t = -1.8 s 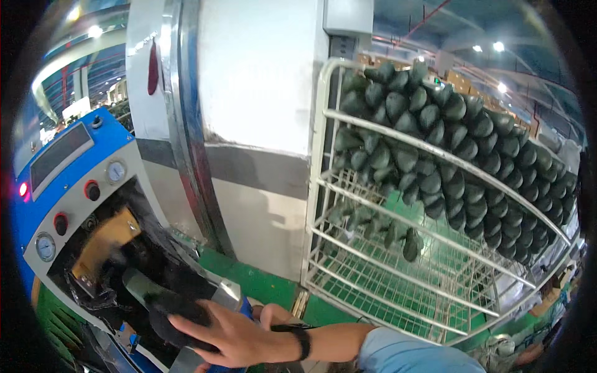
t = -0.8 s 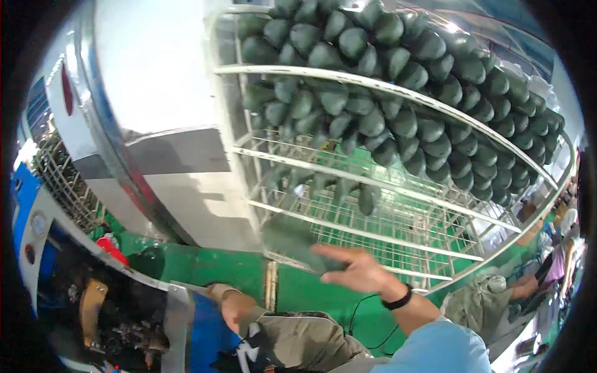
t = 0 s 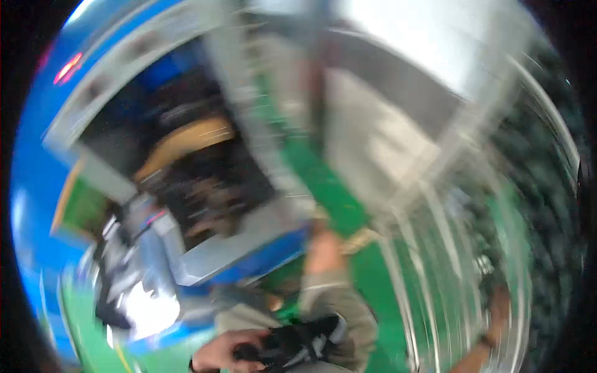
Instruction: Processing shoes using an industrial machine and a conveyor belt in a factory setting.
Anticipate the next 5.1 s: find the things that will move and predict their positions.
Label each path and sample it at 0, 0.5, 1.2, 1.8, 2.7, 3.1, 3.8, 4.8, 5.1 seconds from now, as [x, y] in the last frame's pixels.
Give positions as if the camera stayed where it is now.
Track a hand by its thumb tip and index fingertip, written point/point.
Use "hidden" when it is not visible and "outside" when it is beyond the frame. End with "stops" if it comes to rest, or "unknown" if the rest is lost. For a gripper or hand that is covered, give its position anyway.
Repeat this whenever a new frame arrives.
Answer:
black and white sneaker: [297, 343] [114, 322] outside hidden hidden hidden hidden hidden hidden
black and white sneaker: [110, 303] [110, 303] outside hidden hidden hidden hidden hidden hidden
black and white sneaker: hidden [96, 259] hidden hidden [117, 237] [118, 315] [126, 320] [114, 320] [114, 320]
left hand: [257, 364]/[256, 349] [117, 362]/[117, 356] outside unknown
right hand: [473, 272]/[479, 262] [332, 259]/[334, 246] [287, 269]/[285, 258] [322, 248]/[322, 245] [294, 262]/[298, 262] [298, 266]/[300, 265] [309, 272]/[310, 269] [302, 268]/[306, 267] [313, 258]/[317, 256]

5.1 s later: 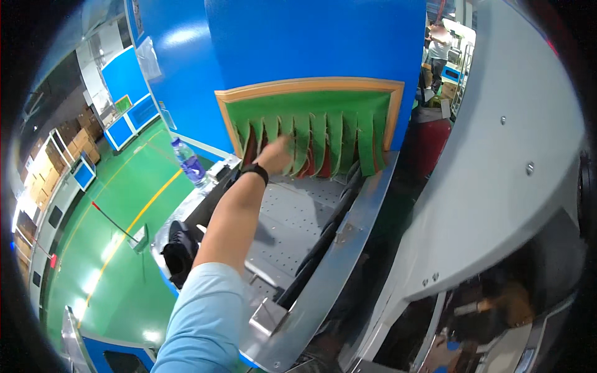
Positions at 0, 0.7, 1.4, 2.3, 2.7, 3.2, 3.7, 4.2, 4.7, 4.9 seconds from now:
black and white sneaker: [180, 254] [180, 254] [180, 254] [180, 254] [180, 254] [176, 271] [154, 304] hidden hidden hidden
black and white sneaker: hidden [310, 186] [312, 197] [259, 303] [212, 279] [212, 262] [198, 291] hidden hidden hidden
left hand: [284, 155]/[289, 143] [289, 176]/[292, 175] [300, 177]/[298, 173] [245, 269]/[253, 273] [203, 256]/[205, 248] [182, 267]/[178, 256] [203, 320]/[191, 298] unknown

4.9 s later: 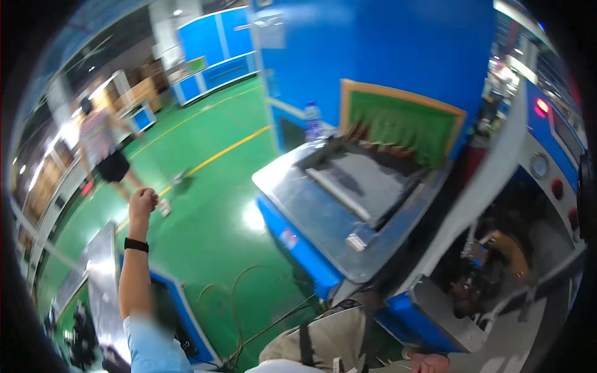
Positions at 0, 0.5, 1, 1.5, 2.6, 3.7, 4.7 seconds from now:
black and white sneaker: hidden hidden [384, 169] [414, 255] [487, 344] [515, 285] [395, 364]
green plastic shoe last: hidden hidden hidden hidden [488, 316] hidden [500, 305]
left hand: [152, 188]/[156, 193] [384, 168]/[389, 156] [377, 182]/[370, 164] [389, 282]/[387, 250] [436, 336]/[424, 348] [394, 358]/[388, 364] [404, 355]/[387, 354]
right hand: [423, 366]/[424, 364] [424, 369]/[423, 367] [435, 354]/[432, 357] [402, 357]/[434, 340] [494, 352]/[517, 327] [511, 282]/[538, 251] [499, 323]/[503, 309]

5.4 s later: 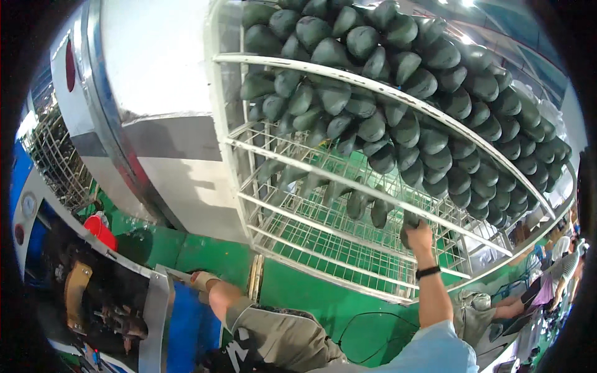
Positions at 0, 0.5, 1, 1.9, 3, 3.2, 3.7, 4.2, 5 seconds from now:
green plastic shoe last: [410, 227] hidden hidden hidden hidden hidden hidden hidden [397, 217]
black and white sneaker: hidden hidden hidden outside [96, 307] [94, 306] [92, 295] outside [218, 348]
green plastic shoe last: hidden hidden hidden outside hidden hidden [80, 317] [95, 325] [417, 214]
right hand: [406, 227]/[416, 221] [361, 207]/[356, 202] [239, 288]/[237, 280] outside [88, 311]/[70, 282] [82, 306]/[66, 279] [87, 302]/[58, 273] outside/[141, 337] [403, 235]/[418, 217]

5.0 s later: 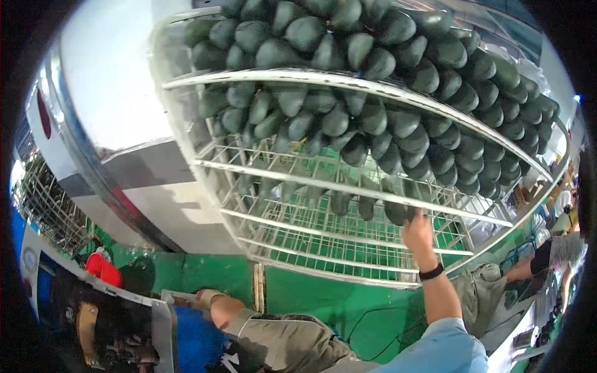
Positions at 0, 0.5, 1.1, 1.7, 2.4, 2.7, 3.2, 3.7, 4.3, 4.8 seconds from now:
black and white sneaker: [233, 359] outside hidden hidden hidden hidden hidden hidden hidden hidden
black and white sneaker: hidden hidden hidden hidden hidden outside outside [159, 359] [107, 328] [103, 328]
green plastic shoe last: hidden hidden hidden hidden hidden hidden outside [144, 350] hidden hidden
right hand: [402, 222]/[415, 201] [398, 204]/[395, 193] [218, 321]/[216, 315] [196, 339]/[195, 338] [217, 331]/[220, 327] [209, 337]/[212, 332] outside [163, 348]/[138, 321] [99, 339]/[78, 308] [98, 333]/[68, 308]

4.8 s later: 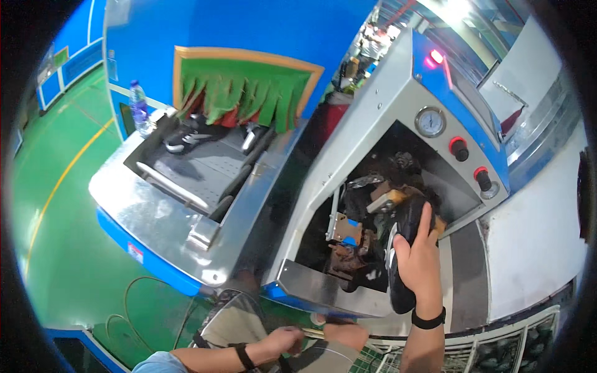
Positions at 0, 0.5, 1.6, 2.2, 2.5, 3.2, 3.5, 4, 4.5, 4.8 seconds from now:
black and white sneaker: [407, 252] [348, 366] [319, 335] [172, 163] [129, 183] [123, 183] stops
green plastic shoe last: hidden [393, 272] outside hidden hidden hidden hidden hidden hidden hidden
black and white sneaker: [191, 138] [191, 138] [191, 138] [191, 138] [191, 138] [235, 223] [313, 339] [320, 358] [412, 276] [408, 257]
left hand: [301, 333]/[302, 340] [343, 340]/[349, 354] [292, 316]/[284, 311] [137, 193]/[133, 184] [126, 181]/[117, 177] [225, 237]/[217, 201] [296, 354]/[296, 314] [297, 365]/[299, 349] [340, 307]/[338, 317] [337, 290]/[340, 299]
right hand: [401, 239]/[430, 205] outside/[381, 335] unknown

